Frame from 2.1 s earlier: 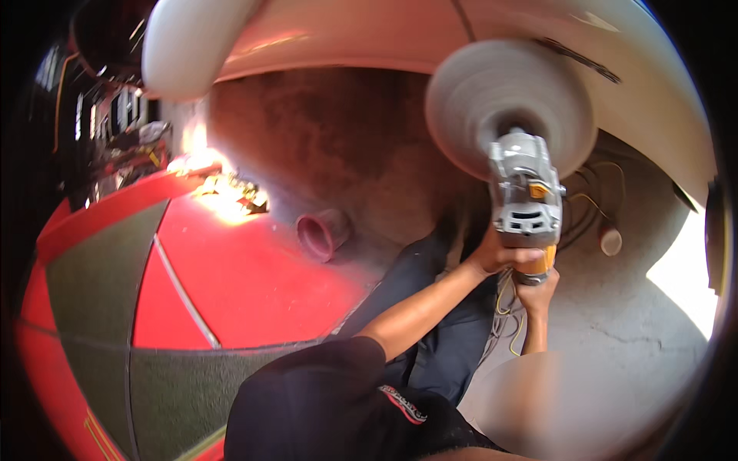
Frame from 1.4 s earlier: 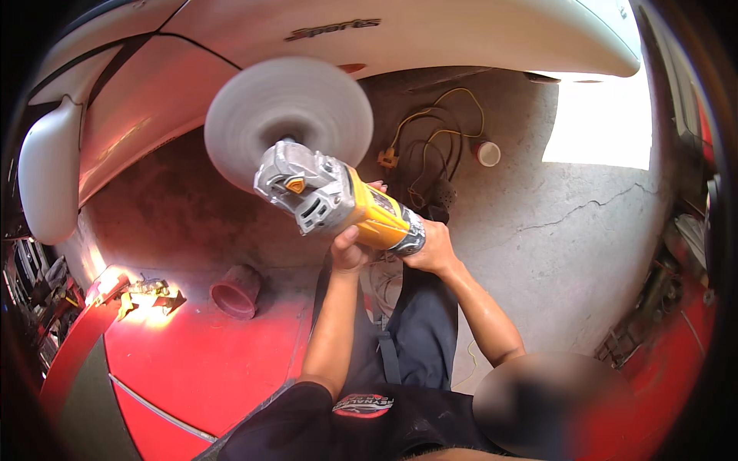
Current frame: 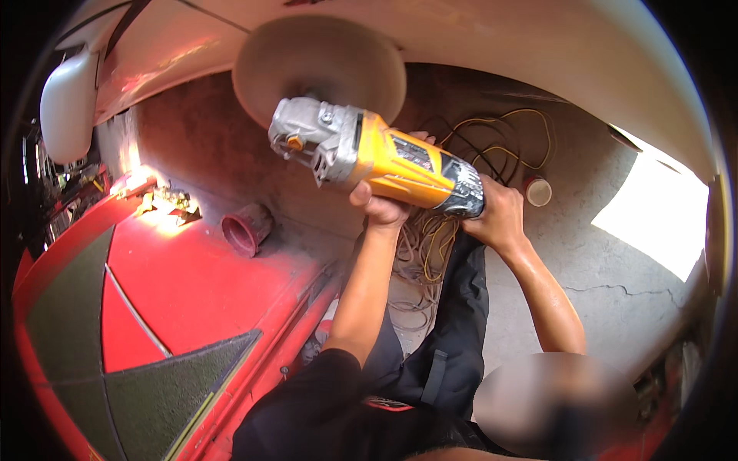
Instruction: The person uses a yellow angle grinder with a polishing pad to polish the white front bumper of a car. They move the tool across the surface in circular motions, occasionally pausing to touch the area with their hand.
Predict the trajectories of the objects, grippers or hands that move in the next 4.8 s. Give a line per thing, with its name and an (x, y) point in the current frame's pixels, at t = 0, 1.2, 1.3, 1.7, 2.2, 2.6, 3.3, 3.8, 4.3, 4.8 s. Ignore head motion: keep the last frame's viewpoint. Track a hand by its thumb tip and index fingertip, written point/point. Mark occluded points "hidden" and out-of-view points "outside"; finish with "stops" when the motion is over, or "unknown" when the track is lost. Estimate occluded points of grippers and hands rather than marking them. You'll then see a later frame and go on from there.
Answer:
yellow angle grinder with polishing pad: (363, 150) (362, 160) (390, 167) (502, 203) (475, 206) (386, 181) (504, 188) (224, 106) (629, 189) (265, 96)
left hand: (360, 184)/(400, 124) (362, 195)/(398, 131) (390, 204)/(422, 140) (533, 259)/(558, 186) (519, 264)/(518, 209) (435, 244)/(456, 178) (525, 263)/(527, 215) (197, 142)/(271, 77) (651, 274)/(636, 216) (224, 146)/(318, 87)
right hand: (469, 211)/(472, 185) (467, 218)/(474, 198) (487, 228)/(494, 205) (570, 278)/(579, 254) (516, 298)/(522, 276) (480, 312)/(492, 286) (466, 300)/(479, 280) (372, 230)/(384, 202) (522, 286)/(530, 283) (352, 252)/(370, 224)

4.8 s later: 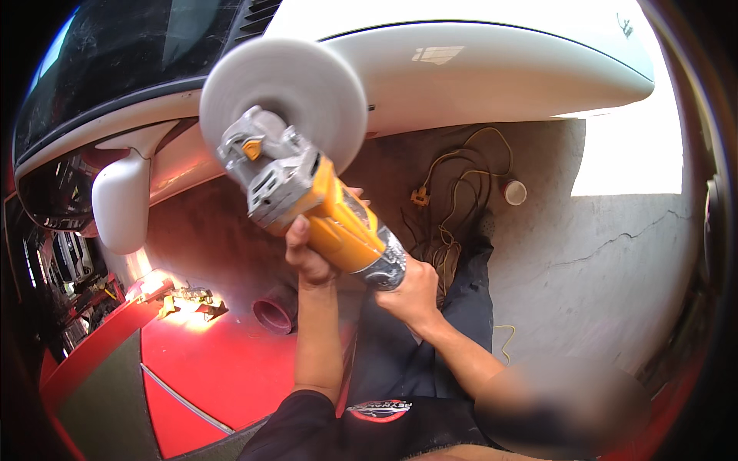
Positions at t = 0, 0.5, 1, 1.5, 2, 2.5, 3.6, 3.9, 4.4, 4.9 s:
yellow angle grinder with polishing pad: (300, 190) (412, 167) (632, 142) (572, 152) (352, 172) (543, 142) (646, 136) (595, 128) (560, 133) (635, 130)
left hand: (297, 223)/(334, 178) (442, 193)/(442, 156) (650, 173)/(621, 155) (599, 190)/(577, 168) (369, 195)/(389, 160) (570, 168)/(561, 148) (658, 157)/(633, 138) (613, 148)/(602, 143) (581, 150)/(570, 140) (652, 153)/(642, 145)
right hand: (381, 281)/(387, 258) (453, 265)/(457, 246) (586, 214)/(588, 208) (520, 219)/(523, 211) (382, 246)/(395, 227) (519, 229)/(521, 219) (611, 193)/(612, 196) (564, 226)/(560, 218) (544, 233)/(544, 220) (611, 198)/(609, 195)

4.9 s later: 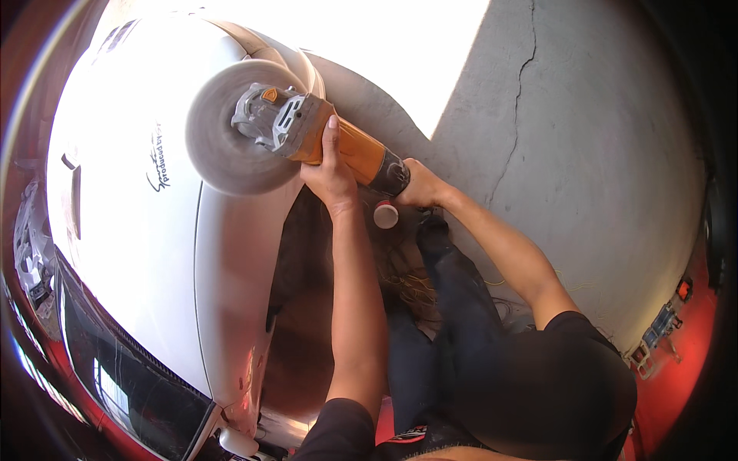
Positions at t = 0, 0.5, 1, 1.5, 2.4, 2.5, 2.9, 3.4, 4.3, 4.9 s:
yellow angle grinder with polishing pad: (302, 127) (344, 76) (319, 239) (292, 359) (326, 206) (327, 211) (309, 313) (308, 349) (276, 409) (294, 386)
left hand: (329, 123)/(324, 122) (372, 73)/(351, 97) (343, 259)/(319, 254) (309, 365)/(301, 342) (347, 238)/(315, 242) (348, 238)/(314, 246) (326, 331)/(307, 323) (316, 362)/(306, 347) (279, 417)/(269, 397) (297, 394)/(292, 375)
right hand: (390, 200)/(392, 191) (414, 163)/(411, 156) (376, 281)/(374, 267) (344, 339)/(338, 326) (367, 258)/(363, 245) (366, 259)/(361, 247) (350, 307)/(343, 299) (341, 336)/(332, 327) (308, 381)/(300, 375) (331, 356)/(322, 349)

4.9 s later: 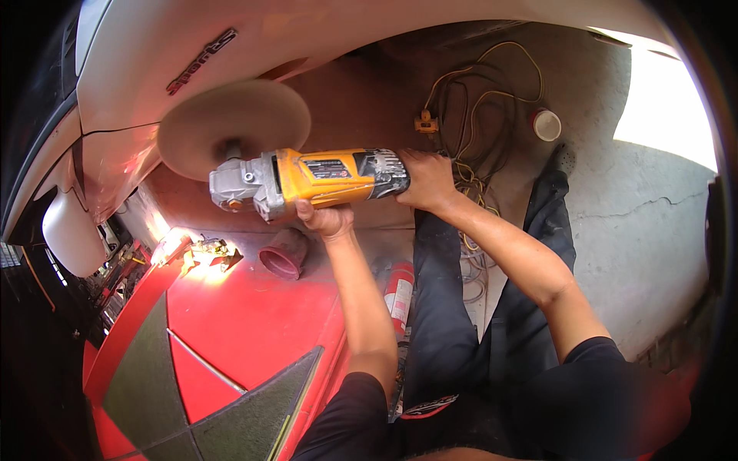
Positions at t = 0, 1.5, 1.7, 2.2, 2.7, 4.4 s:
yellow angle grinder with polishing pad: (283, 181) (331, 149) (366, 145) (298, 174) (321, 169) (485, 408)
left hand: (296, 203)/(298, 156) (327, 166)/(325, 130) (372, 159)/(376, 121) (285, 214)/(293, 150) (302, 202)/(324, 141) (536, 396)/(502, 391)
right hand: (397, 184)/(398, 163) (444, 151)/(438, 131) (489, 151)/(478, 123) (431, 184)/(421, 149) (459, 168)/(449, 140) unknown

